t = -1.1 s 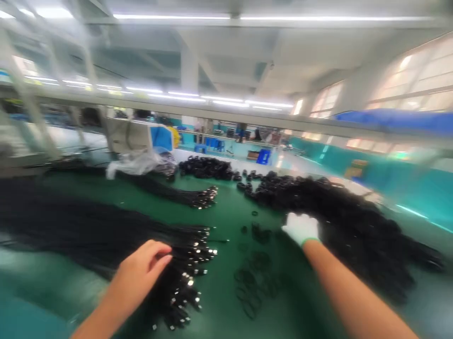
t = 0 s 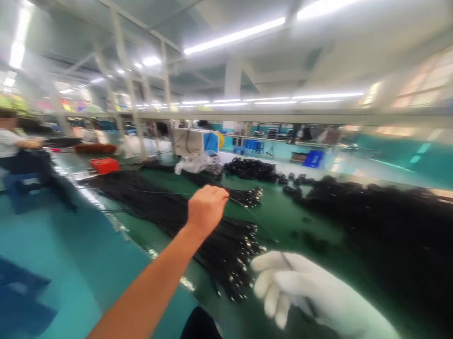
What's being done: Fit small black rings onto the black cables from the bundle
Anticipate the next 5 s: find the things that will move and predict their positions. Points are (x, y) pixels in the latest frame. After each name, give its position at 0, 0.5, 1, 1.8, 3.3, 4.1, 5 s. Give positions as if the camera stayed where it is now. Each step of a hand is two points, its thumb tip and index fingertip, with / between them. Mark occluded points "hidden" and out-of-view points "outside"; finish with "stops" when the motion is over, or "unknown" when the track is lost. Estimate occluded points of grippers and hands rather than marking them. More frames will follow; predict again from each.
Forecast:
black cable: (230, 199) (288, 260) (315, 288) (313, 271) (303, 277) (284, 290) (281, 289)
left hand: (228, 202)/(232, 201) (288, 252)/(288, 257) (279, 310)/(274, 319) (271, 269)/(272, 280) (262, 261)/(264, 270) (261, 264)/(266, 275) (276, 283)/(266, 275)
right hand: (280, 272)/(260, 268) (297, 291)/(268, 304) (332, 231)/(328, 234) (327, 248)/(315, 250) (319, 259)/(298, 248) (291, 269)/(276, 266) (276, 266)/(269, 270)

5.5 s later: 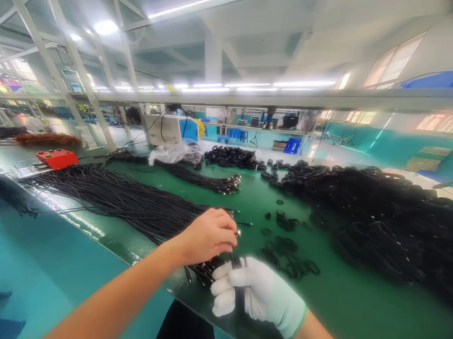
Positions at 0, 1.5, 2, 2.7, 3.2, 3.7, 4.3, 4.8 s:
black cable: (239, 290) (241, 274) (246, 285) (250, 291) (246, 273) (242, 258) (241, 264) (243, 263)
left hand: (235, 254)/(234, 256) (233, 269)/(235, 265) (234, 279)/(242, 275) (241, 276)/(261, 276) (235, 257)/(254, 259) (231, 249)/(249, 254) (237, 251)/(237, 246) (239, 249)/(238, 250)
right hand: (231, 277)/(222, 278) (236, 299)/(221, 314) (240, 321)/(231, 326) (247, 326)/(237, 336) (257, 267)/(241, 274) (231, 279)/(221, 250) (234, 267)/(224, 265) (232, 268)/(229, 269)

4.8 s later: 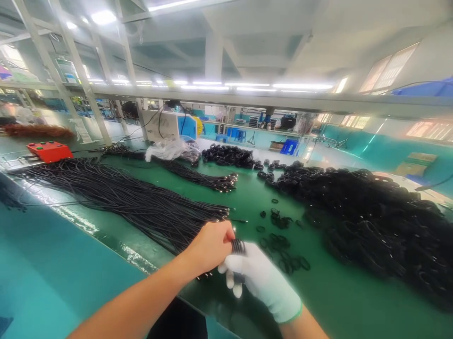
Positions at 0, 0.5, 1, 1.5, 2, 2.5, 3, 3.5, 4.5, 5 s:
black cable: (238, 257) (299, 227) (260, 229) (260, 238) (243, 245) (256, 249) (256, 244) (242, 236) (263, 224) hidden
small black ring: hidden hidden (244, 240) (244, 250) (242, 262) (242, 262) (251, 250) hidden hidden hidden
left hand: (234, 244)/(233, 245) (253, 253)/(255, 253) (250, 234)/(244, 243) (234, 258)/(234, 259) (239, 269)/(249, 237) (235, 251)/(237, 262) (246, 230)/(254, 219) (242, 225)/(249, 222) (214, 218)/(214, 215) (174, 242)/(178, 242)
right hand: (227, 261)/(224, 262) (290, 212)/(284, 212) (249, 229)/(251, 224) (250, 252)/(244, 238) (230, 258)/(230, 229) (248, 260)/(243, 239) (256, 250)/(237, 232) (244, 240)/(232, 232) (267, 218)/(258, 215) unknown

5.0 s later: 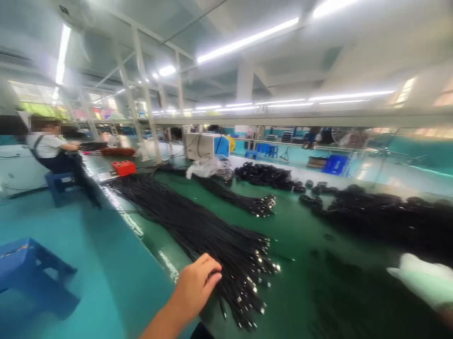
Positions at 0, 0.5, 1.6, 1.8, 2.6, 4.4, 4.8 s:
black cable: hidden hidden (264, 245) (299, 299) (343, 319) (316, 337) (321, 317)
left hand: (217, 269)/(221, 270) (204, 225)/(209, 226) (235, 212)/(240, 213) (289, 275)/(293, 275) (283, 321)/(286, 330) (303, 312)/(294, 305) (270, 281)/(274, 294)

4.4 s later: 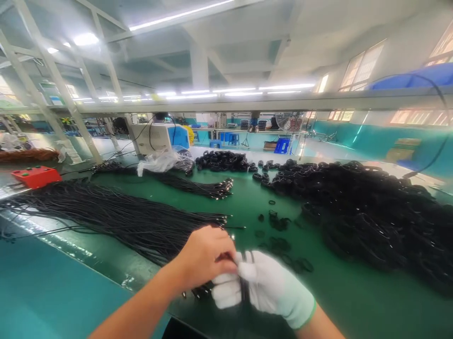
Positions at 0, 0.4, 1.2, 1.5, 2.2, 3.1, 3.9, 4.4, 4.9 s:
black cable: (243, 282) (250, 266) (234, 299) (252, 257) (232, 289) (228, 280) (219, 319) (225, 327) (238, 308)
left hand: (238, 267)/(233, 265) (218, 253)/(223, 262) (225, 260)/(228, 268) (216, 250)/(219, 259) (231, 267)/(221, 262) (221, 274)/(227, 268) (209, 316)/(224, 299) (221, 326)/(242, 312) (224, 290)/(247, 289)
right hand: (239, 269)/(230, 267) (256, 245)/(250, 246) (230, 286)/(218, 277) (255, 234)/(244, 223) (228, 270)/(221, 269) (224, 291)/(208, 301) unknown

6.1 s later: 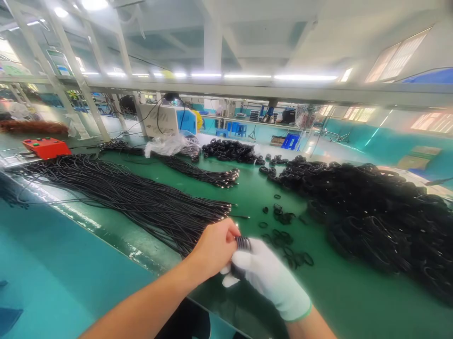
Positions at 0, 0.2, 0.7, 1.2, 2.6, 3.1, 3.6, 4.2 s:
black cable: (241, 255) (242, 255) (296, 227) (288, 228) (263, 247) (249, 256) (266, 260) (265, 241)
small black ring: hidden hidden hidden hidden (245, 269) (251, 274) (249, 267) (259, 240)
left hand: (236, 244)/(239, 239) (237, 246)/(238, 243) (241, 226)/(240, 225) (261, 233)/(259, 234) (247, 271)/(252, 240) (247, 284)/(242, 258) (234, 261)/(243, 271) (255, 227)/(252, 223)
right hand: (234, 257)/(225, 254) (231, 259)/(227, 256) (288, 221)/(277, 218) (279, 221)/(276, 217) (247, 257)/(242, 233) (240, 262)/(244, 224) (250, 275)/(247, 251) (260, 254)/(251, 215)

